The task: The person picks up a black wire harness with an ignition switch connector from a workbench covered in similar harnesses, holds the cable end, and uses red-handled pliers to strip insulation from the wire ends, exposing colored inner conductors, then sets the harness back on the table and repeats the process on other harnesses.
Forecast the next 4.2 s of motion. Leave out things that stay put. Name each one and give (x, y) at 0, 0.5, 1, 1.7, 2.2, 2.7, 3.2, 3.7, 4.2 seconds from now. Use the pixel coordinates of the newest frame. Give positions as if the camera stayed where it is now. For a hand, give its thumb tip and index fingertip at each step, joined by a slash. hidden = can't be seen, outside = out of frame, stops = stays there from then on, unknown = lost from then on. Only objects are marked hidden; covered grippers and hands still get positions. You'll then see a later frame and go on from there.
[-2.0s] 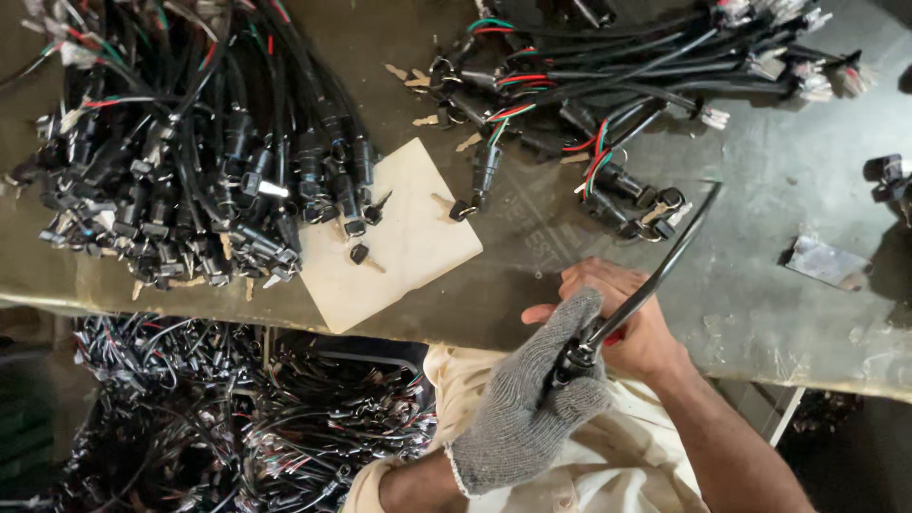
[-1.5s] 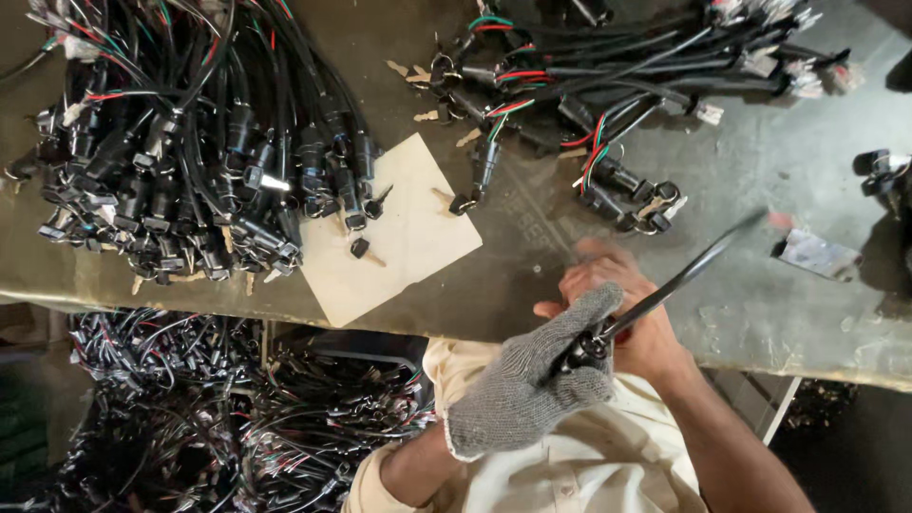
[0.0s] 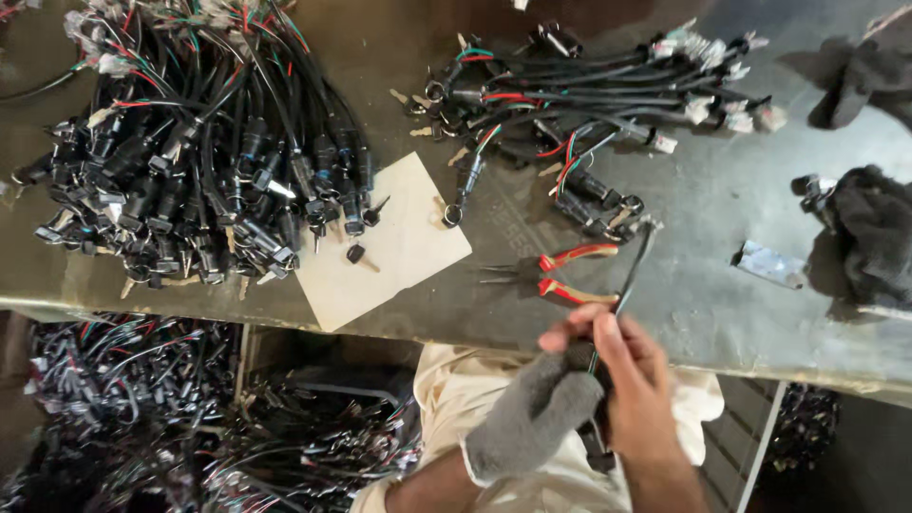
black ignition switch harness: (613, 321) (474, 465) (458, 302) (597, 273) (503, 307) (465, 318) (494, 271) (454, 351) (500, 216)
left hand: (587, 389)/(604, 378) (563, 359)/(580, 335) (479, 317)/(498, 298) (551, 308)/(546, 302) (546, 308)/(538, 275) (558, 341)/(551, 297) (568, 352)/(566, 316) (559, 389)/(563, 369) (521, 289)/(533, 254)
right hand: (612, 315)/(578, 311) (505, 475)/(490, 438) (541, 342)/(549, 325) (791, 200)/(769, 188) (562, 315)/(552, 277) (565, 335)/(556, 299) (568, 339)/(545, 330) (569, 395)/(523, 367) (539, 328)/(564, 274)

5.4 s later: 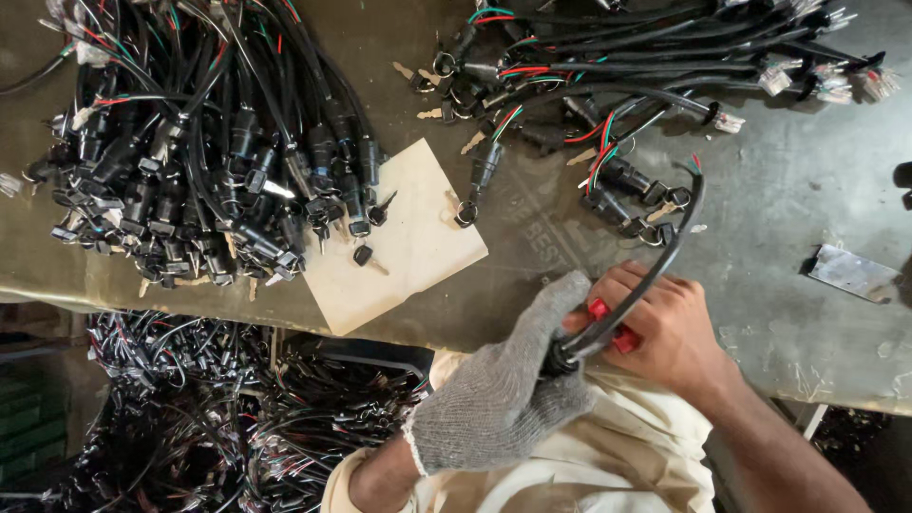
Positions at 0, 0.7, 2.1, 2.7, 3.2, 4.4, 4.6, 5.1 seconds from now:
red-handled pliers: (608, 323) (601, 332) (590, 335) (597, 331) (579, 288) (609, 271) stops
black ignition switch harness: (634, 296) (657, 263) (666, 262) (675, 344) (397, 191) hidden hidden hidden
black ignition switch harness: (503, 125) (503, 125) (503, 125) (503, 125) (503, 125) (480, 442) (530, 398) (639, 428)
left hand: (559, 403)/(550, 321) (574, 378)/(576, 308) (531, 348)/(549, 280) (586, 417)/(614, 331) (389, 249)/(354, 191) (516, 306)/(539, 292) (436, 318)/(488, 300) (628, 424)/(631, 385)
right hand: (599, 330)/(603, 304) (594, 348)/(588, 314) (585, 358)/(583, 304) (551, 342)/(584, 320) (557, 333)/(582, 250) (523, 447)/(495, 420) (525, 405)/(531, 366) (620, 332)/(676, 348)

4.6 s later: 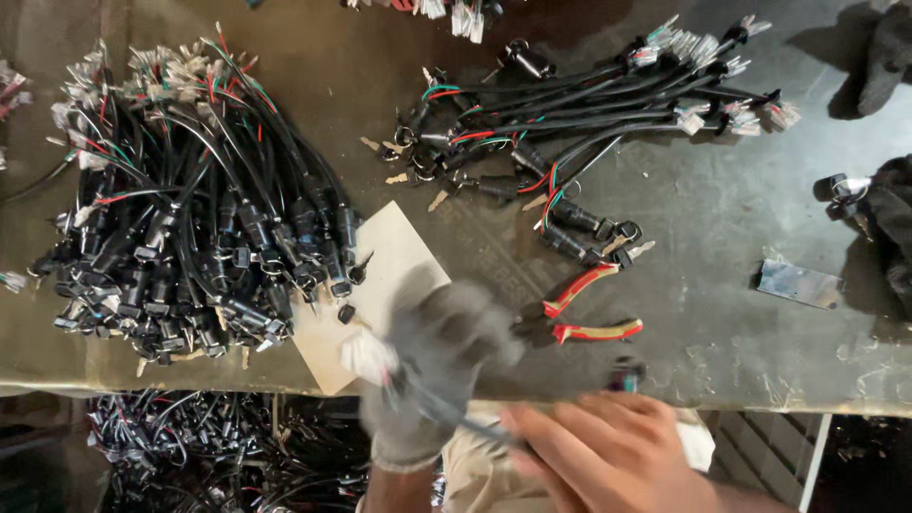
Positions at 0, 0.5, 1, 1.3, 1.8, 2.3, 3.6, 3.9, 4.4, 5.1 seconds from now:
red-handled pliers: (560, 318) (560, 318) (560, 318) (560, 318) (560, 318) (560, 318) (560, 318) (566, 312) (568, 340) (556, 352)
black ignition switch harness: (499, 435) (604, 453) (651, 356) (476, 270) (444, 359) (467, 288) (471, 241) (564, 256) (606, 294) (553, 261)
left hand: (403, 368)/(453, 346) (590, 450)/(596, 412) (567, 411)/(580, 405) (510, 349)/(519, 314) (546, 372)/(527, 342) (553, 365)/(537, 331) (514, 330)/(525, 290) (526, 357)/(529, 326) (580, 414)/(546, 317) (543, 383)/(506, 317)
right hand: (505, 443)/(506, 404) (581, 362)/(630, 372) (869, 315)/(811, 253) (556, 342)/(539, 342) (570, 354)/(555, 324) (579, 355)/(563, 310) (525, 394)/(545, 313) (587, 330)/(609, 290) (591, 339)/(574, 305) (569, 373)/(569, 327)

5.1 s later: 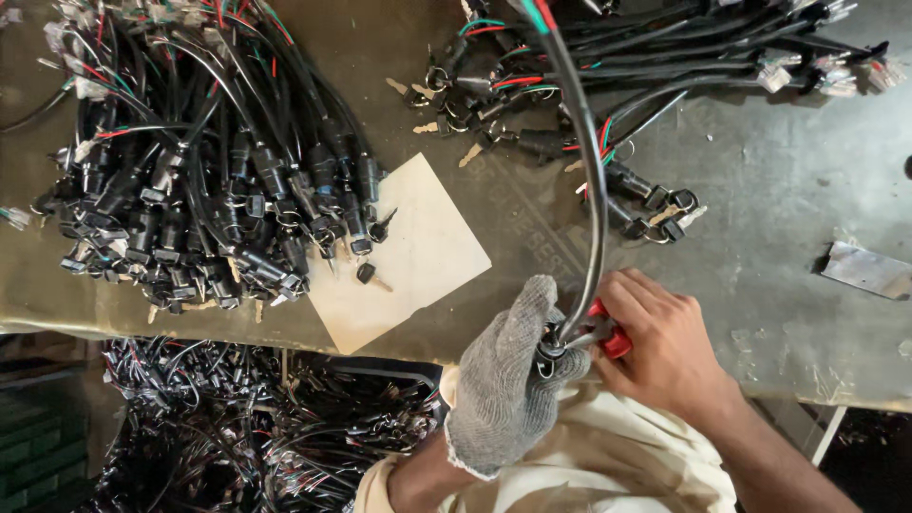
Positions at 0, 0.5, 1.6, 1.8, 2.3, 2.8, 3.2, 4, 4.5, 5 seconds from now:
red-handled pliers: (606, 329) (612, 329) (597, 291) stops
black ignition switch harness: (598, 228) (632, 228) (222, 136) hidden hidden hidden hidden hidden hidden hidden
black ignition switch harness: (614, 171) (614, 171) (614, 171) (622, 156) (644, 275) (510, 317) (556, 391) (629, 431) (685, 341) (455, 336)
left hand: (573, 357)/(541, 286) (552, 338)/(540, 292) (286, 224)/(139, 173) (500, 260)/(455, 187) (566, 337)/(591, 298) (496, 325)/(504, 286) (394, 352)/(471, 348) (722, 463)/(716, 425) (589, 356)/(587, 339) (561, 332)/(544, 302)
right hand: (596, 347)/(602, 300) (594, 345)/(620, 314) (565, 243)/(616, 186) (597, 196)/(642, 176) (558, 381)/(616, 333) (560, 439)/(547, 396) (540, 407)/(549, 397) (669, 449)/(643, 409) outside/(875, 389) (593, 340)/(589, 300)

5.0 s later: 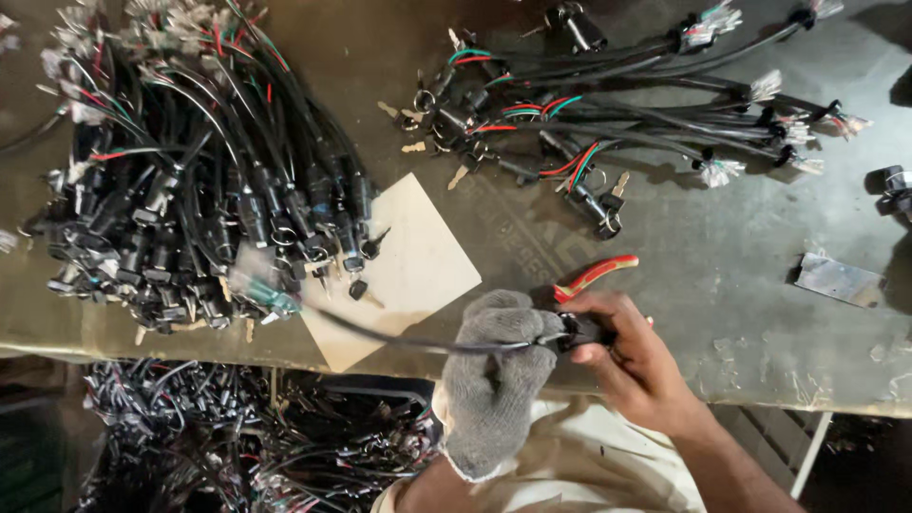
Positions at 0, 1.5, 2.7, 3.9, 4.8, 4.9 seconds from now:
red-handled pliers: (577, 286) (577, 286) (590, 297) (603, 343) (602, 350) (606, 353)
black ignition switch harness: (449, 348) (510, 278) (578, 235) (604, 237) (614, 242) (623, 262)
left hand: (552, 341)/(534, 312) (584, 382)/(590, 322) (553, 357)/(569, 335) (573, 375)/(551, 313) (554, 370)/(542, 308) (573, 383)/(575, 333)
right hand: (584, 351)/(579, 312) (581, 366)/(568, 347) (602, 324)/(625, 283) (583, 356)/(594, 320) (578, 364)/(598, 330) (571, 354)/(586, 320)

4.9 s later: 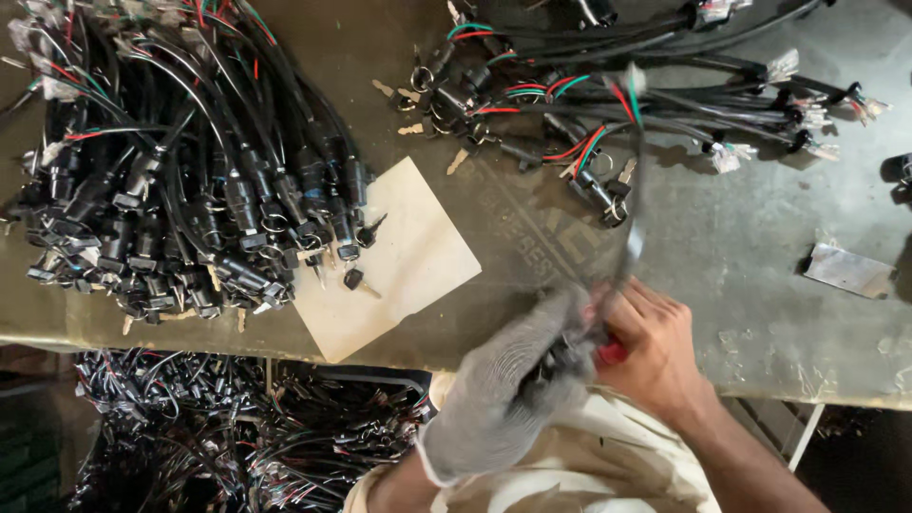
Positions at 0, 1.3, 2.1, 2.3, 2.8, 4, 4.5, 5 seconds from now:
red-handled pliers: (607, 342) (605, 264) stops
black ignition switch harness: (628, 249) (257, 157) stops
black ignition switch harness: hidden (638, 219) (566, 367) (520, 336) (723, 467) (483, 350) (502, 258) (476, 320)
left hand: (574, 374)/(577, 322) (555, 328)/(561, 311) (462, 353)/(509, 336) (497, 384)/(544, 355) (715, 486)/(705, 438) (582, 358)/(566, 328) (587, 359)/(579, 314) (584, 380)/(595, 326)
right hand: (571, 343)/(587, 309) (661, 258)/(667, 233) (555, 392)/(554, 368) (587, 365)/(604, 328) (731, 468)/(792, 404) (593, 338)/(591, 298) (610, 342)/(589, 307) (577, 359)/(586, 357)

